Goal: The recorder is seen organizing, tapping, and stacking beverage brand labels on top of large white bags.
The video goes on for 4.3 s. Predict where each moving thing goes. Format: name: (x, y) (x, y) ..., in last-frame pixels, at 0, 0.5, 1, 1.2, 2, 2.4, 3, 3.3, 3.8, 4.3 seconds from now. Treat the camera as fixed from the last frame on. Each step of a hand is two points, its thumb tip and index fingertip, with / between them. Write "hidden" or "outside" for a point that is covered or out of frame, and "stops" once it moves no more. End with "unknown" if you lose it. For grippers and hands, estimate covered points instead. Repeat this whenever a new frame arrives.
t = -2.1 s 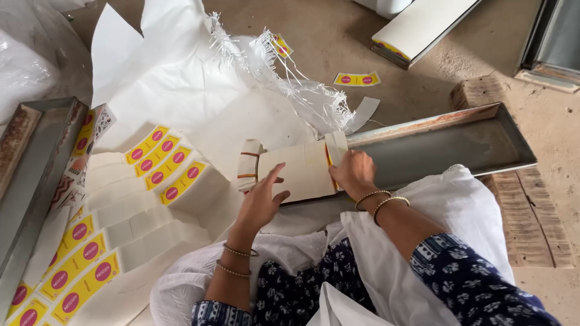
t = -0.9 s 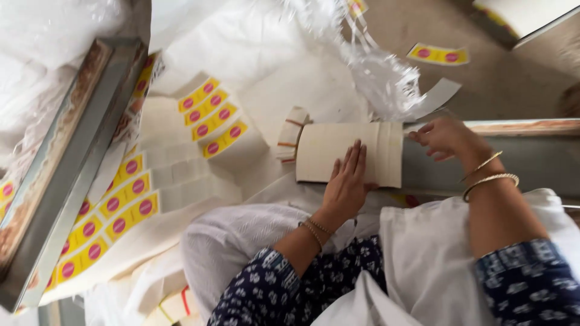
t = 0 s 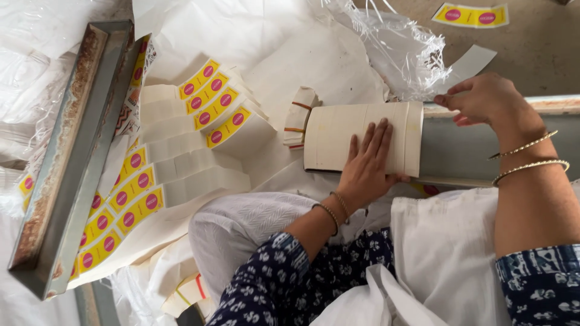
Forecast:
left hand: (409, 173)/(384, 122) (407, 177)/(399, 129) (405, 178)/(409, 134) (409, 182)/(427, 142) (410, 175)/(445, 173) (411, 177)/(438, 150) (424, 182)/(429, 141) (430, 180)/(434, 136) (422, 139)/(409, 97) (426, 168)/(421, 121)
right hand: (434, 100)/(449, 99) (420, 97)/(435, 96) (417, 112)/(432, 109) (416, 113)/(429, 113) (413, 115)/(424, 114) (415, 122)/(427, 113) (428, 112)/(437, 117) (429, 113)/(435, 116) (430, 111)/(434, 117) (428, 108)/(427, 113)

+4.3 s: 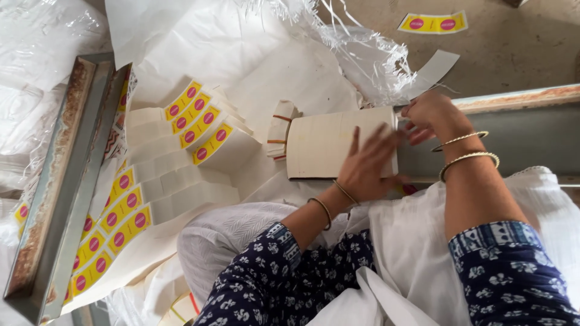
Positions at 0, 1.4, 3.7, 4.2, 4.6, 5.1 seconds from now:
thin stack of yellow Nescafe labels: (183, 101) (148, 126) (136, 110) (164, 111) (154, 105) (125, 114)
left hand: (403, 172)/(395, 128) (204, 131)/(186, 119) (178, 75)/(183, 63) (180, 108)/(211, 96) (171, 111)/(177, 102) (145, 99)/(149, 103)
right hand: (404, 114)/(405, 119) (303, 136)/(301, 116) (196, 128)/(202, 115) (192, 133)/(196, 114) (195, 126)/(198, 123) (199, 126)/(210, 110)

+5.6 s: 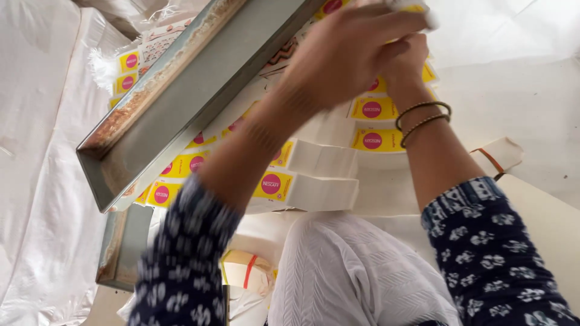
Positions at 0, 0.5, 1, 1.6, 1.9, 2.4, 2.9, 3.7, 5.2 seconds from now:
thin stack of yellow Nescafe labels: (406, 20) (423, 22) (370, 289) outside outside outside outside outside hidden
right hand: (364, 46)/(378, 54) (410, 23)/(416, 16) (373, 314)/(386, 273) outside/(295, 324) outside outside outside outside (566, 235)/(579, 174)

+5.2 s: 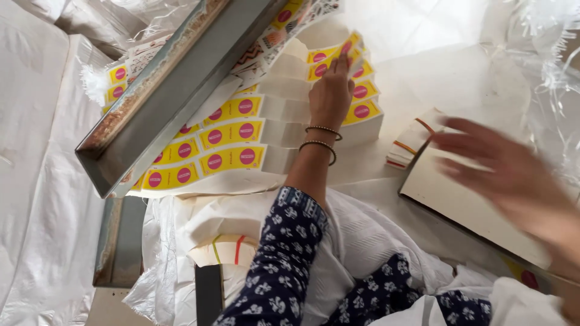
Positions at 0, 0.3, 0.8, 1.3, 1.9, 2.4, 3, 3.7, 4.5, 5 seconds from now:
thick stack of yellow Nescafe labels: (333, 53) (353, 69) (337, 60) (423, 30) (570, 222) (539, 221) (491, 231) (322, 252) (332, 247) (316, 262)
left hand: (352, 86)/(340, 49) (319, 64)/(317, 54) (290, 80)/(264, 56) (285, 81)/(261, 54) outside/(572, 211) (503, 224)/(493, 195) (489, 247)/(488, 200) (229, 317)/(234, 269) (279, 259)/(282, 238) (273, 271)/(278, 248)
right hand: (448, 163)/(454, 122) (339, 93)/(349, 70) (332, 70)/(341, 51) (407, 32)/(425, 15) outside outside (519, 252)/(507, 220) (317, 299)/(309, 265) (368, 302)/(356, 257) (308, 312)/(288, 276)

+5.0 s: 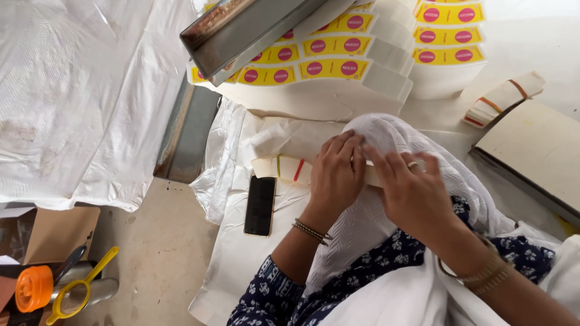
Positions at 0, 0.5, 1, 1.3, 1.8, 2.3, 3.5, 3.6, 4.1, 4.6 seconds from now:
left hand: (355, 147)/(359, 135) (366, 188)/(346, 142) (317, 167)/(321, 141) (341, 138)/(358, 115) (286, 165)/(278, 152) (268, 204)/(243, 185) (321, 173)/(320, 145) (328, 178)/(323, 145) (385, 184)/(372, 145) (366, 176)/(369, 149)
right hand: (375, 188)/(373, 148) (359, 184)/(370, 147) (358, 179)/(366, 155) (360, 178)/(372, 150) (368, 184)/(370, 159) (369, 184)/(371, 158) (386, 186)/(379, 156) (389, 187)/(380, 158) (428, 153)/(416, 135) (377, 189)/(377, 142)

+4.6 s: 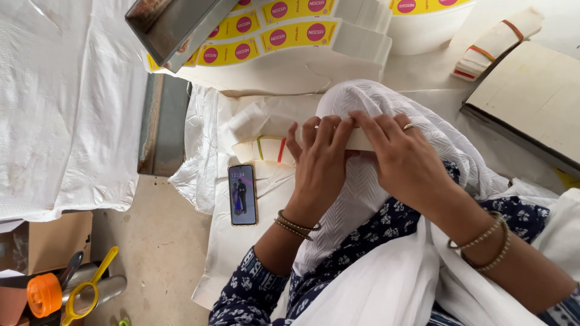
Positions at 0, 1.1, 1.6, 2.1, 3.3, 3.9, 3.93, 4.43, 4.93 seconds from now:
thick stack of yellow Nescafe labels: (361, 139) (351, 128) outside outside outside outside outside outside outside
left hand: (352, 149)/(352, 120) (328, 131)/(328, 110) (574, 30)/outside (552, 73)/(571, 45) outside outside outside outside outside
right hand: (366, 161)/(359, 111) (359, 146)/(360, 108) outside outside outside outside outside outside outside

